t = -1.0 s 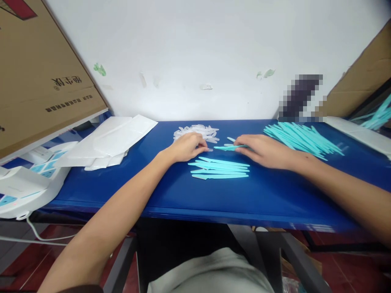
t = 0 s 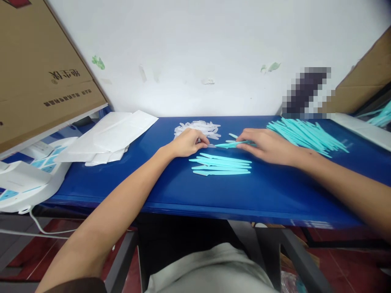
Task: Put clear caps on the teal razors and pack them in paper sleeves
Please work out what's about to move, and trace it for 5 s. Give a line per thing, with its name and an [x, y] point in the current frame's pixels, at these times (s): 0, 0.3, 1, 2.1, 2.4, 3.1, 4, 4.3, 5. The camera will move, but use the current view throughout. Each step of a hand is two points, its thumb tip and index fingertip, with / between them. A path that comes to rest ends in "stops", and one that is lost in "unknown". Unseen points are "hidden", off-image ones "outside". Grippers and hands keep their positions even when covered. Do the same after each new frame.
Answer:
teal razor: [230, 145] [231, 145] [231, 148] [244, 143] [244, 143] hidden hidden hidden hidden
teal razor: [234, 142] [235, 141] [237, 126] [247, 124] [247, 124] [234, 133] [232, 138] [232, 137] hidden
clear razor cap: [212, 146] [213, 146] [217, 148] [231, 143] [231, 143] hidden hidden hidden hidden
clear razor cap: hidden hidden hidden hidden [201, 142] [210, 131] [218, 133] [221, 135] hidden
left hand: [206, 146]/[210, 148] [206, 145]/[210, 148] [212, 148]/[210, 148] [200, 139]/[199, 140] [200, 142]/[202, 144] [210, 133]/[211, 133] [217, 134]/[215, 133] [218, 135]/[219, 134] [205, 141]/[215, 136]
right hand: [237, 145]/[236, 146] [238, 144]/[236, 145] [237, 132]/[242, 138] [250, 128]/[250, 129] [252, 129]/[251, 129] [243, 137]/[240, 141] [239, 141]/[236, 146] [239, 141]/[235, 143] [237, 147]/[234, 149]

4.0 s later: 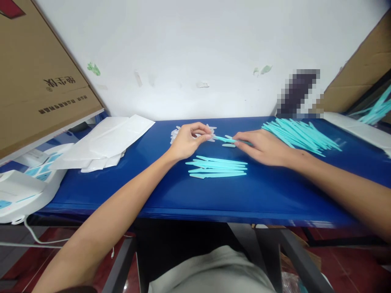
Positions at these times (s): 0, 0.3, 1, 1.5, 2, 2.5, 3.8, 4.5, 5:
teal razor: hidden hidden hidden [222, 154] [228, 143] [225, 141] [224, 142] [229, 138] [228, 144]
clear razor cap: hidden hidden hidden [202, 148] [196, 137] [199, 132] [206, 133] [209, 136] [214, 143]
left hand: [213, 137]/[211, 136] [214, 138]/[215, 136] [202, 143]/[211, 138] [200, 147]/[201, 149] [196, 130]/[205, 124] [200, 126]/[199, 128] [206, 128]/[205, 130] [204, 137]/[204, 135] [213, 144]/[208, 147]
right hand: [235, 143]/[232, 148] [234, 143]/[231, 145] [233, 149]/[230, 151] [235, 156]/[234, 158] [239, 153]/[246, 155] [236, 149]/[241, 152] [235, 149]/[239, 152] [239, 140]/[242, 144] [238, 144]/[244, 151]

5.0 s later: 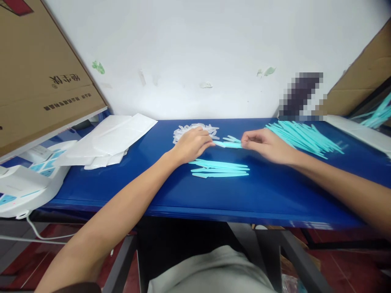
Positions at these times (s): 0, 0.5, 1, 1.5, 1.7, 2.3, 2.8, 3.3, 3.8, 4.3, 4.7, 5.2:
teal razor: [231, 144] [238, 141] hidden hidden hidden hidden hidden hidden hidden hidden hidden hidden
teal razor: hidden hidden hidden [217, 163] [217, 162] [230, 147] [236, 142] [236, 128] [233, 131] [231, 138] [232, 138] hidden
clear razor cap: [217, 143] [227, 138] hidden hidden hidden hidden hidden hidden hidden hidden hidden hidden
clear razor cap: hidden hidden hidden [216, 142] [216, 144] [205, 127] [207, 131] [211, 130] [211, 134] [215, 138] [216, 139] hidden
left hand: [215, 144]/[210, 147] [201, 138]/[203, 136] [203, 141]/[213, 135] [203, 142]/[211, 138] [206, 142]/[215, 142] [205, 127]/[208, 126] [198, 133]/[210, 133] [203, 135]/[209, 130] [205, 136]/[205, 137] [215, 138]/[215, 137] [205, 134]/[207, 126] [194, 141]/[198, 141]
right hand: [241, 145]/[247, 152] [249, 141]/[251, 145] [232, 154]/[236, 156] [229, 168]/[225, 168] [235, 163]/[234, 168] [247, 151]/[251, 154] [250, 138]/[247, 142] [255, 127]/[249, 130] [251, 129]/[244, 132] [246, 137]/[243, 139] [247, 135]/[247, 139] [247, 137]/[252, 137]

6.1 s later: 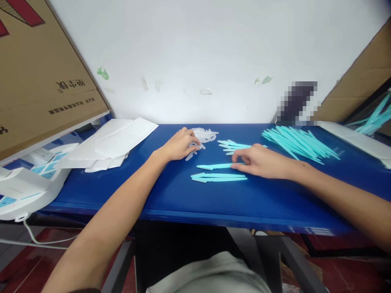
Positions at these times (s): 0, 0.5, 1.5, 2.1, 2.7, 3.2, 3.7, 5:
teal razor: [218, 166] [219, 164] [229, 144] [229, 152] [229, 153] [228, 155] [231, 157] hidden
clear razor cap: hidden hidden [204, 147] [210, 154] [212, 155] [215, 155] [212, 158] hidden
left hand: [199, 148]/[200, 147] [201, 140]/[202, 138] [205, 150]/[200, 147] [211, 159]/[205, 154] [212, 160]/[204, 155] [215, 158]/[206, 153] [201, 138]/[211, 139] [207, 154]/[210, 155]
right hand: [231, 167]/[235, 167] [232, 165]/[237, 166] [243, 143]/[236, 143] [244, 152]/[236, 152] [246, 154]/[238, 153] [240, 156]/[235, 156] [246, 160]/[245, 159] [241, 153]/[241, 153]

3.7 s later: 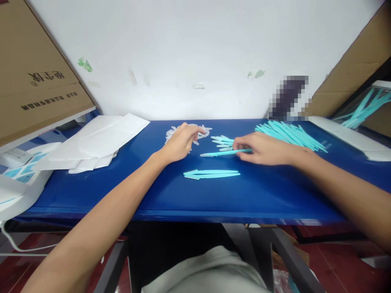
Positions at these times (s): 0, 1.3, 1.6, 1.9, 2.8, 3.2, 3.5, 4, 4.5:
teal razor: hidden [221, 149] [220, 148] [221, 145] [221, 147] [228, 141] [227, 139] [227, 137] [233, 139]
clear razor cap: hidden [204, 148] [205, 149] [207, 150] [206, 149] [208, 141] [210, 138] [211, 137] [217, 137]
left hand: [194, 134]/[205, 136] [201, 151]/[203, 152] [200, 151]/[203, 152] [201, 151]/[202, 152] [201, 150]/[203, 145] [207, 143]/[209, 139] [206, 138]/[203, 143] [209, 139]/[205, 142] [180, 128]/[178, 132]
right hand: [240, 156]/[238, 155] [234, 149]/[234, 149] [235, 146]/[236, 146] [239, 144]/[241, 145] [238, 143]/[238, 146] [230, 143]/[231, 145] [230, 141]/[232, 147] [232, 137]/[233, 144] [241, 142]/[244, 143]

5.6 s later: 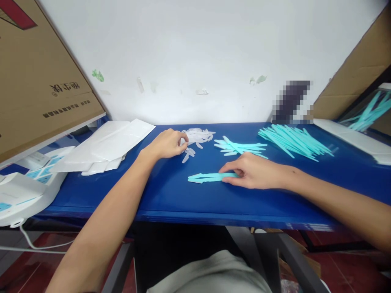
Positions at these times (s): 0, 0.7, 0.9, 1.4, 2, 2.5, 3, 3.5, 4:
pair of teal razors: [214, 177] [215, 164] [220, 150] [222, 146] [224, 140] [227, 138] stops
clear razor cap: [185, 159] [185, 159] [185, 159] [196, 159] [197, 161] stops
left hand: [185, 145]/[187, 145] [180, 146]/[184, 145] [184, 154]/[181, 156] [190, 160]/[193, 154] [192, 158]/[202, 159] [192, 154]/[203, 155] [195, 156]/[196, 157] [190, 145]/[194, 145] [198, 166]/[196, 161]
right hand: [224, 181]/[219, 177] [228, 162]/[225, 164] [233, 150]/[229, 150] [234, 147]/[229, 146] [236, 143]/[232, 142] [238, 141]/[235, 140] stops

